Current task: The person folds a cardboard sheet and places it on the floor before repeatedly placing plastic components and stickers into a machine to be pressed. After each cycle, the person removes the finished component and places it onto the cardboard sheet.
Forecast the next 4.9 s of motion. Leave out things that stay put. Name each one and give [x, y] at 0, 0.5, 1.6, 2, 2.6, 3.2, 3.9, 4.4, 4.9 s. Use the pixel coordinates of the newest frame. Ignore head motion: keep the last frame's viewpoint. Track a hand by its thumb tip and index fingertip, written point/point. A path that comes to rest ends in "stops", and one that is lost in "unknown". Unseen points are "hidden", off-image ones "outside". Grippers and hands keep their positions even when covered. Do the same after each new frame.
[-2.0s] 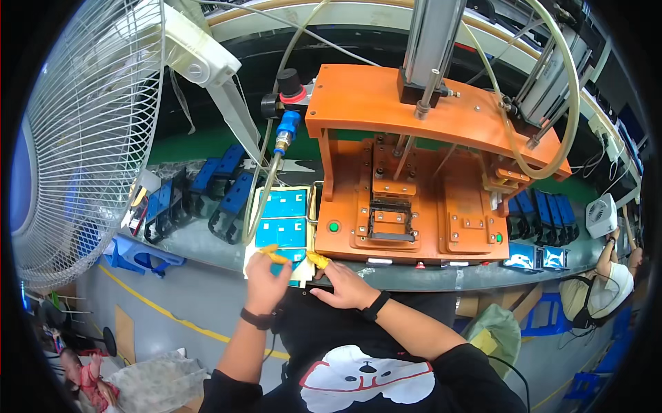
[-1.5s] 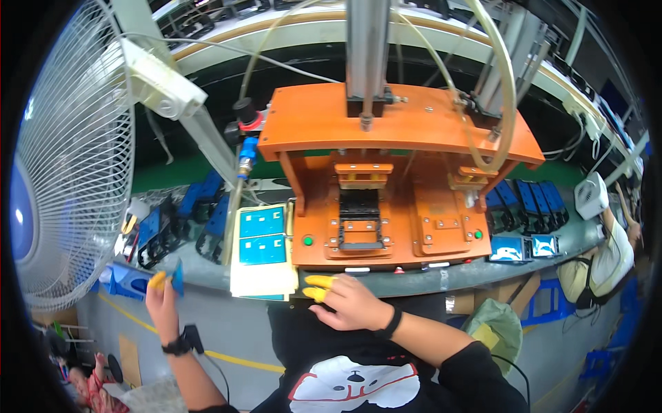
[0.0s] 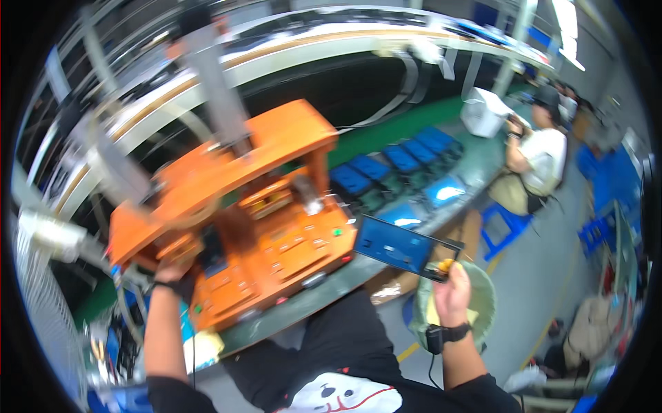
black plastic frame: [405, 249] [498, 189] [464, 142] stops
black plastic frame: hidden hidden hidden hidden hidden hidden [353, 276] [322, 308] [221, 279]
left hand: [189, 246]/[187, 236] [211, 295]/[202, 279] [202, 316]/[188, 297] [195, 320]/[190, 307] [213, 304]/[198, 290] [199, 404]/[195, 397] [290, 407]/[291, 408] [263, 390]/[268, 391] [265, 392]/[264, 394]
right hand: [456, 265]/[449, 263] [513, 216]/[509, 215] [344, 172]/[329, 165] [292, 178]/[277, 175] [334, 166]/[322, 162] [414, 166]/[412, 157] [423, 245]/[403, 253] [381, 337]/[359, 322] [249, 299]/[234, 295]

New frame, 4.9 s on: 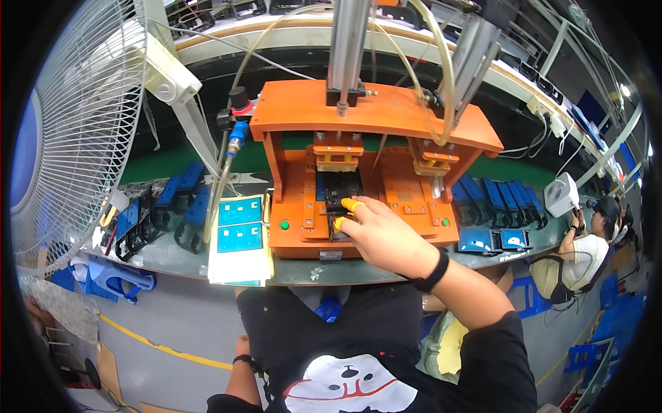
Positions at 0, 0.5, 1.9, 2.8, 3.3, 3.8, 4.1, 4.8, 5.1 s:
brown cardboard sheet: [108, 404] [108, 404] [108, 404] [214, 380] [178, 368] [168, 371] [179, 391] [269, 341] [459, 317]
black plastic frame: [339, 203] [329, 189] hidden hidden hidden hidden [331, 188] stops
left hand: [254, 335]/[250, 337] [230, 313]/[230, 314] [240, 412]/outside outside outside outside outside [188, 340]/[185, 329] [271, 329]/[266, 310]
right hand: [358, 235]/[345, 225] [325, 243]/[329, 214] [204, 345]/[209, 341] [227, 349]/[230, 338] [166, 340]/[167, 338] [155, 353]/[152, 345] [193, 395]/[177, 382] [399, 369]/[395, 359] [526, 366]/[529, 349]

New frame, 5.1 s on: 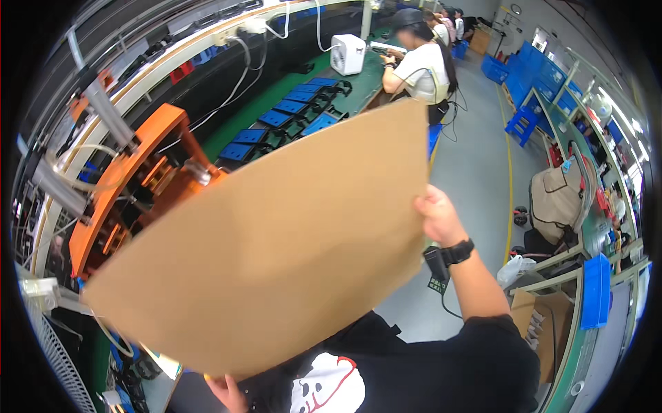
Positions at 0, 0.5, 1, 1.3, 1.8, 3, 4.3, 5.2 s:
brown cardboard sheet: [274, 243] [408, 225] [382, 220] [378, 214] [385, 215] [367, 204] stops
black plastic frame: [147, 256] [147, 256] [147, 256] [147, 256] [147, 256] [149, 262] [333, 220] [356, 213]
left hand: [226, 372]/[212, 363] [266, 330]/[261, 322] [259, 323]/[256, 317] [249, 334]/[244, 327] [238, 350]/[236, 345] [238, 345]/[233, 339] [343, 231]/[320, 218] [289, 338]/[292, 342]
right hand: [417, 200]/[403, 185] [471, 255]/[467, 254] [444, 231]/[448, 233] [395, 245]/[397, 245] [377, 265]/[376, 263] [178, 279]/[162, 262] [341, 257]/[345, 253] [357, 215]/[359, 214]

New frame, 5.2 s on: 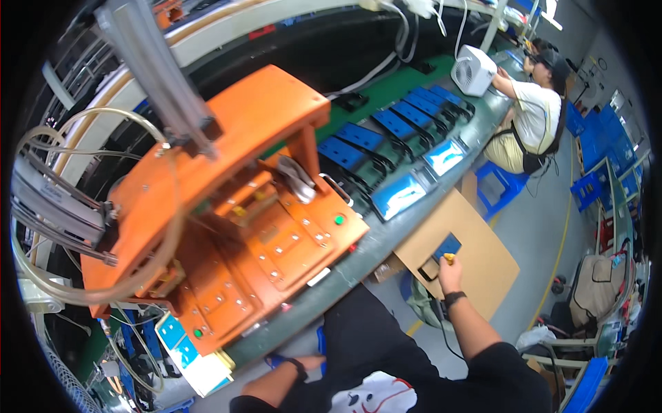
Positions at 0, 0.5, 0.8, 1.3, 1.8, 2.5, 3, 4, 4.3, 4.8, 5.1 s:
black plastic frame: hidden hidden hidden hidden hidden hidden hidden hidden [316, 118] [421, 189] [404, 325]
blue sticker panel: [184, 353] [184, 353] [184, 353] [184, 353] [189, 353] [158, 405] [244, 375] [208, 298] [184, 276] [193, 283] [193, 283]
left hand: [327, 358]/[326, 359] [313, 358]/[313, 360] [311, 327]/[312, 330] [243, 381]/[242, 378] [211, 347]/[199, 348] outside/[146, 411] [208, 365]/[200, 350] [151, 266]/[139, 256] [156, 268]/[145, 253] [178, 288]/[162, 270] [204, 342]/[186, 321]
right hand: [441, 257]/[443, 256] [380, 206]/[380, 199] [377, 283]/[372, 277] [275, 376]/[260, 369] [257, 377]/[242, 371] [257, 385]/[236, 377] [321, 354]/[316, 345] [293, 148]/[282, 136] [339, 137]/[335, 130] [441, 213]/[442, 202] [471, 358]/[456, 355]

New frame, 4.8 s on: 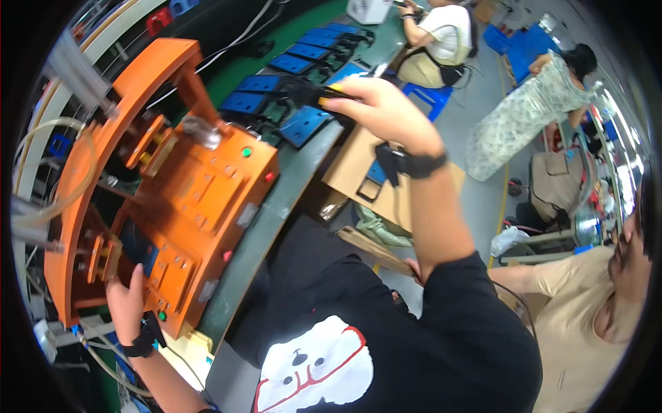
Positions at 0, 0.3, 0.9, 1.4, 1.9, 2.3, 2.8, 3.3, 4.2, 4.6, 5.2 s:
black plastic frame: [310, 95] [310, 207] [150, 267] [151, 268] [155, 263] stops
blue sticker panel: [143, 338] [143, 338] [143, 338] [143, 338] [143, 338] [143, 338] [149, 344] [182, 352] [254, 310] stops
yellow sticker backing sheet: [186, 359] [186, 359] [186, 359] [186, 359] [186, 359] [186, 359] [177, 361] [197, 359] [395, 244] [398, 243] hidden
left hand: [135, 267]/[119, 257] [168, 311]/[148, 295] [193, 348]/[177, 341] [192, 339]/[178, 332] [198, 329]/[168, 318] [210, 345]/[191, 344] [210, 378]/[203, 379] [216, 367]/[201, 360] [208, 334]/[202, 316] [210, 335]/[205, 326] [229, 329]/[226, 323]
right hand: [332, 107]/[336, 102] [403, 228]/[384, 229] [177, 275]/[171, 272] [182, 285]/[164, 273] [243, 330]/[228, 323] [252, 316]/[248, 307] [208, 353]/[214, 353] [228, 359]/[222, 357] [398, 259]/[397, 260] [406, 248]/[402, 246] [415, 241]/[416, 242]

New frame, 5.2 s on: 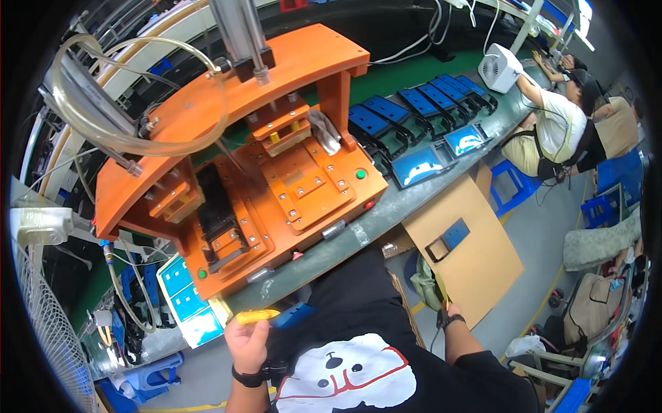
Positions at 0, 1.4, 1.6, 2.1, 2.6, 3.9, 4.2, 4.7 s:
black plastic frame: [220, 222] [447, 222] [502, 217] [489, 265] [473, 259] [466, 252] stops
blue sticker panel: [293, 315] [223, 223] [220, 205] [207, 210] [218, 213] stops
left hand: [262, 316]/[262, 310] [204, 205]/[204, 196] [200, 202]/[198, 191] [182, 197]/[175, 182] [189, 205]/[184, 196] [173, 221]/[171, 217] [175, 202]/[171, 198] [155, 224]/[152, 222]
right hand: [459, 308]/[460, 309] [515, 238]/[502, 230] [526, 255]/[518, 249] [485, 282]/[482, 277] [452, 272]/[443, 275] [446, 243]/[442, 250] [436, 233]/[432, 240] [399, 236]/[400, 239]

